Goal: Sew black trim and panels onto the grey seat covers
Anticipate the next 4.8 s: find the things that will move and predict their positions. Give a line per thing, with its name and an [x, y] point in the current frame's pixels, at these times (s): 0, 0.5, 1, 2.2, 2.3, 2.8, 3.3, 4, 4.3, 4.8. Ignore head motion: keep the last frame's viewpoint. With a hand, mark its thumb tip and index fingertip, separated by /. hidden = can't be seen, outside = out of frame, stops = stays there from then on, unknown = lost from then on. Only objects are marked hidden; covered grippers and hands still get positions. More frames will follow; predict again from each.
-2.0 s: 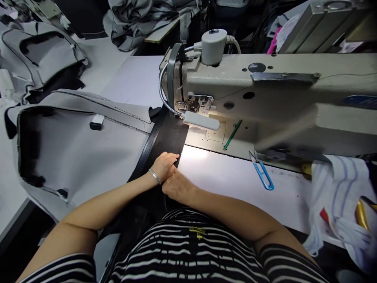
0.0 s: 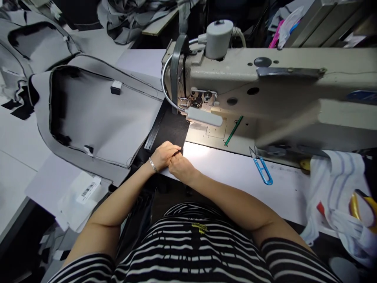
grey seat cover with black panels: [103, 118] [106, 110] [108, 102] [133, 108] [123, 108] [111, 112] [99, 113] stops
short black strap: hidden hidden hidden hidden hidden outside [195, 164] [179, 166] [178, 165] [179, 155]
left hand: [176, 151]/[180, 153] [180, 140]/[183, 142] [184, 128]/[187, 130] [185, 139]/[188, 137] [185, 138]/[188, 136] [179, 141]/[186, 138] [207, 159]/[203, 150] [185, 161]/[184, 166] [183, 162]/[189, 163] [184, 152]/[184, 150]
right hand: [170, 162]/[169, 158] [174, 149]/[172, 146] [175, 136]/[173, 133] outside outside outside [205, 190]/[201, 190] [184, 162]/[185, 160] [183, 158]/[186, 154] [185, 147]/[185, 150]

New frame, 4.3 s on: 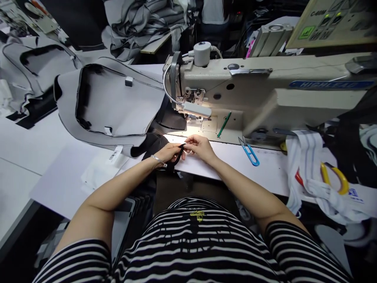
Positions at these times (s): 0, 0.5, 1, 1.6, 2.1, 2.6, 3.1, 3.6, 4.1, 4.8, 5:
grey seat cover with black panels: [115, 105] [115, 105] [118, 101] [123, 97] [123, 97] [122, 98] [119, 99] [121, 98] [122, 96] stops
short black strap: [179, 153] [179, 146] [182, 124] [184, 124] [185, 123] hidden hidden hidden hidden hidden hidden
left hand: [183, 150]/[188, 152] [184, 142]/[183, 142] [181, 119]/[181, 120] [182, 123]/[183, 123] [182, 124]/[184, 125] [177, 128]/[183, 128] [177, 125]/[180, 129] [178, 126]/[182, 127] [180, 124]/[182, 128] [182, 119]/[183, 121] [182, 118]/[182, 122]
right hand: [183, 146]/[186, 143] [184, 139]/[185, 141] [187, 135]/[182, 132] [186, 135]/[182, 132] [186, 134]/[182, 131] [180, 139]/[178, 139] [169, 140]/[169, 132] [169, 141]/[169, 132] [170, 140]/[170, 131] [171, 135]/[172, 125] [171, 135]/[172, 125]

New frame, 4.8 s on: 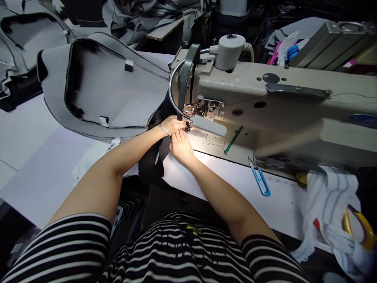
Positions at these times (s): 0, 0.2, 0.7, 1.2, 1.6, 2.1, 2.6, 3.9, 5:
grey seat cover with black panels: [111, 90] [114, 91] [112, 97] [107, 103] [60, 165] [52, 188] [56, 182] [32, 193] [19, 203]
left hand: [185, 125]/[186, 128] [185, 125]/[184, 128] [120, 145]/[126, 126] [95, 138]/[104, 138] [82, 217]/[84, 211] [134, 147]/[149, 144] [166, 106]/[166, 106] [175, 174]/[178, 166] [175, 165]/[168, 171]
right hand: [170, 143]/[173, 131] [171, 143]/[173, 132] [175, 141]/[173, 131] [168, 135]/[167, 128] [164, 152]/[162, 150] [159, 156]/[156, 154] [157, 156]/[156, 157] [153, 132]/[155, 146] [170, 169]/[175, 151]

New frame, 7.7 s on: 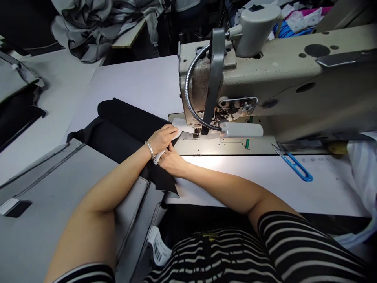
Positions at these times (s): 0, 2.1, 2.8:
grey seat cover with black panels: [68, 204] [104, 256] [107, 245]
right hand: [160, 162]/[160, 161] [196, 169]/[197, 172] [197, 169]/[196, 172]

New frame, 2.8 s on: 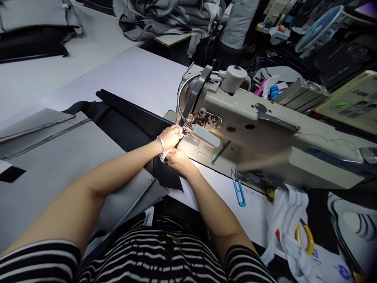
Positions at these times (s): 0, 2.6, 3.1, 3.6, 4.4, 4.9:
grey seat cover with black panels: [65, 173] [84, 188] [50, 190] [65, 146] [76, 105] [80, 104]
left hand: [180, 137]/[180, 140] [163, 180]/[164, 177] [90, 232]/[89, 229] [85, 82]/[85, 93] [175, 149]/[174, 145] [170, 147]/[170, 146]
right hand: [168, 158]/[167, 161] [174, 149]/[173, 151] unknown

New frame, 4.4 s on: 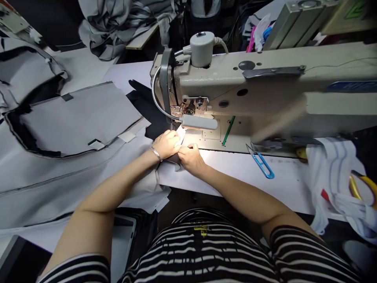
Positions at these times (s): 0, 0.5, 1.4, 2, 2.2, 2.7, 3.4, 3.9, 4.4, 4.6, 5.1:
grey seat cover with black panels: [80, 141] [82, 140] [91, 140] [87, 138] [85, 139] [87, 138] [92, 137] [92, 136] [91, 133] stops
left hand: [181, 147]/[179, 143] [175, 146]/[175, 145] [174, 143]/[176, 144] [176, 148]/[177, 146] [176, 146]/[177, 145] [177, 146]/[180, 146] [181, 141]/[182, 142] [184, 138]/[185, 140] [183, 135]/[182, 137] [176, 128]/[176, 131] [175, 133]/[172, 136]
right hand: [179, 155]/[178, 159] [179, 153]/[177, 155] [180, 149]/[180, 154] [182, 144]/[180, 146] [181, 145]/[179, 147] [184, 145]/[183, 149] [186, 141]/[187, 147] [187, 139]/[185, 139] [188, 135]/[188, 142] [182, 139]/[184, 144] [182, 136]/[184, 139]

